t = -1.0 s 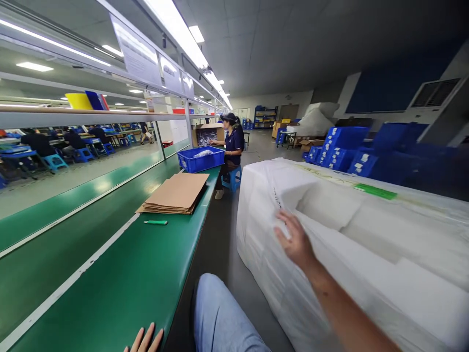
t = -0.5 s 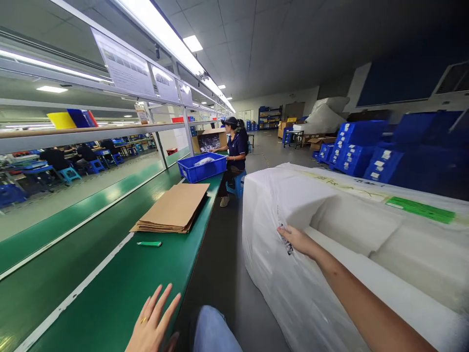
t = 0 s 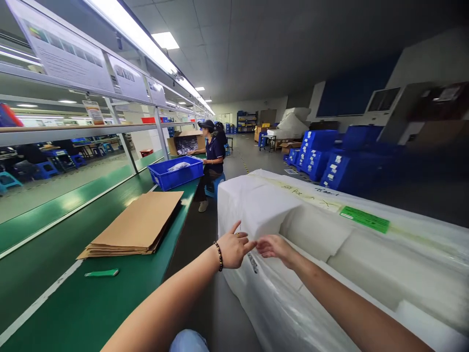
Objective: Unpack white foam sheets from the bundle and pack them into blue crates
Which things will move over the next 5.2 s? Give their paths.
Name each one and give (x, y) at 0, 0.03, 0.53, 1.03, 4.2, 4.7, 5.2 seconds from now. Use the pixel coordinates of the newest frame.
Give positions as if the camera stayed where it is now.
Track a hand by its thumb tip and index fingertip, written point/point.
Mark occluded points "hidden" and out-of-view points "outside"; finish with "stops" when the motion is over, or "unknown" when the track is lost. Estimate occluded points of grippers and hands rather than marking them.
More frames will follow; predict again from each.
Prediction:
large stack of white foam sheets: (262, 210) (262, 210) (265, 210) (272, 203) hidden hidden hidden
plastic wrap of foam bundle: (330, 264) (332, 264) (330, 254) (328, 250) hidden hidden hidden
left hand: (244, 254)/(255, 245) (244, 254)/(251, 246) (249, 223)/(252, 204) (268, 207)/(258, 197) unknown
right hand: (258, 237)/(257, 243) (262, 236)/(260, 241) (263, 229)/(260, 233) unknown

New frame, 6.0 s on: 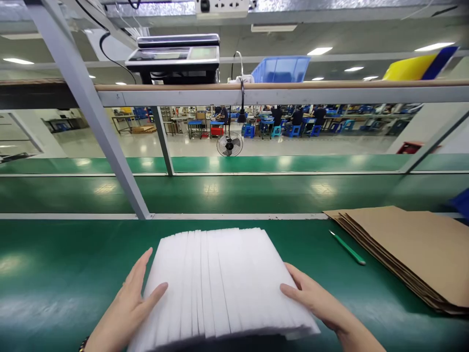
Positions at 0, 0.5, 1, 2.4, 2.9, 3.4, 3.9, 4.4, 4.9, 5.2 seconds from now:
large stack of white foam sheets: (220, 286) (227, 281) (224, 277) (232, 269) (229, 265) (231, 262) (230, 274) (233, 283) stops
left hand: (162, 281)/(150, 251) (182, 305)/(186, 264) (172, 273)/(168, 244) (144, 254)/(165, 248) (153, 248)/(164, 245) unknown
right hand: (281, 281)/(270, 259) (281, 268)/(268, 265) (272, 257)/(263, 252) (297, 243)/(269, 244) (296, 239)/(274, 238) (307, 241)/(279, 240) (283, 251)/(278, 242) (279, 261)/(275, 247) (285, 258)/(278, 250) (290, 261)/(287, 238)

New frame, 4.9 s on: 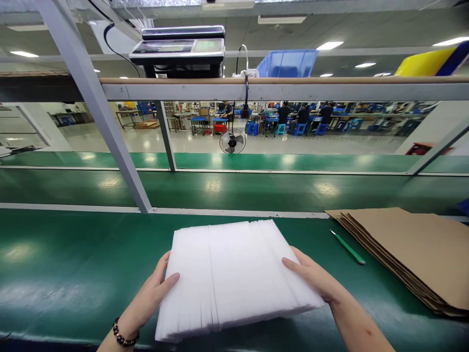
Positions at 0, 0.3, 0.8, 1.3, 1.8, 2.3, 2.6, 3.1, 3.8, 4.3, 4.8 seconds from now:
large stack of white foam sheets: (233, 277) (234, 278) (231, 277) (234, 275) (235, 273) (241, 274) (240, 273) (244, 272) (247, 271) (248, 268) (251, 267)
left hand: (176, 267)/(175, 252) (174, 269)/(164, 246) (180, 292)/(181, 258) (180, 291)/(180, 258) (183, 292)/(183, 258) (181, 292)/(180, 259) (179, 292)/(179, 259) (182, 291)/(180, 259) (185, 292)/(181, 259) (188, 294)/(184, 257) (188, 296)/(184, 257)
right hand: (284, 255)/(278, 247) (289, 257)/(286, 235) (261, 266)/(274, 270) (271, 262)/(267, 236) (245, 270)/(259, 271) (249, 270)/(257, 264) (253, 269)/(261, 259) (240, 263)/(245, 263) (234, 264)/(239, 236) (206, 268)/(227, 266) (205, 272)/(223, 259)

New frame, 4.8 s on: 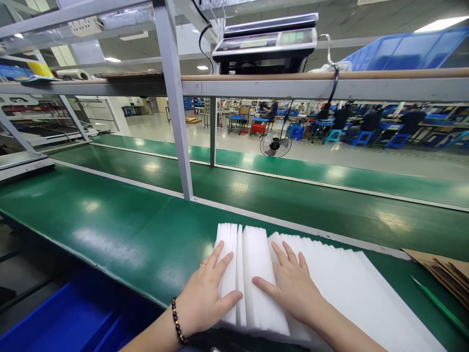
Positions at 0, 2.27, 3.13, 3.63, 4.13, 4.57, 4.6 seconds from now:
large stack of white foam sheets: (311, 291) (312, 306) (305, 278) (289, 275) (292, 297) stops
left hand: (238, 295)/(232, 254) (246, 279)/(238, 261) (233, 249)/(241, 234) unknown
right hand: (254, 277)/(268, 269) (405, 301)/(377, 311) (406, 309)/(344, 269) (367, 282)/(331, 268) (383, 307)/(350, 286) (339, 298)/(328, 271) (339, 298)/(328, 271)

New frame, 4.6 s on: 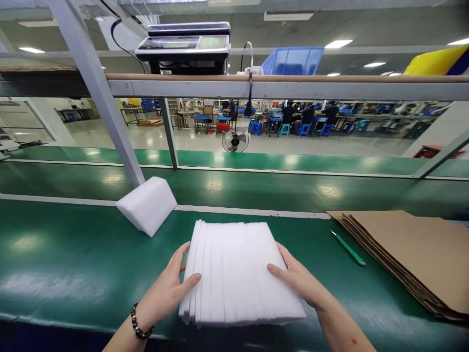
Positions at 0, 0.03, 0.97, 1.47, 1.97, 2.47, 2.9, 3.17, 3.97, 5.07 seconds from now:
left hand: (195, 273)/(188, 243) (194, 273)/(187, 243) (191, 276)/(184, 246) (191, 276)/(184, 247) (189, 277)/(185, 249) stops
right hand: (270, 261)/(268, 241) (270, 261)/(268, 241) (277, 252)/(270, 243) (268, 257)/(264, 256) (269, 258)/(265, 256) (268, 261)/(261, 252) (259, 269)/(258, 254) (259, 269)/(255, 266) (244, 286)/(253, 283) (234, 289)/(237, 290)

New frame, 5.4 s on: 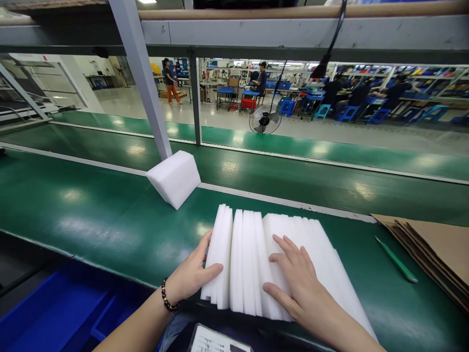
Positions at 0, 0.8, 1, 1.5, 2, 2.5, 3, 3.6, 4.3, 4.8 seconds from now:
large stack of white foam sheets: (275, 269) (273, 268) (273, 266) (269, 262) (265, 259) (270, 256) (284, 273) (271, 269) (290, 263) (277, 247)
left hand: (220, 263)/(215, 229) (219, 265)/(217, 226) (219, 265)/(216, 227) (221, 265)/(216, 227) (218, 260)/(215, 227) (214, 255)/(214, 230) (218, 251)/(221, 234) (226, 245)/(225, 232) (232, 218)/(229, 230) (171, 220)/(193, 212)
right hand: (266, 283)/(266, 265) (246, 281)/(255, 271) (243, 279)/(253, 271) (251, 275)/(227, 257) (249, 277)/(231, 269) (246, 278)/(228, 263) unknown

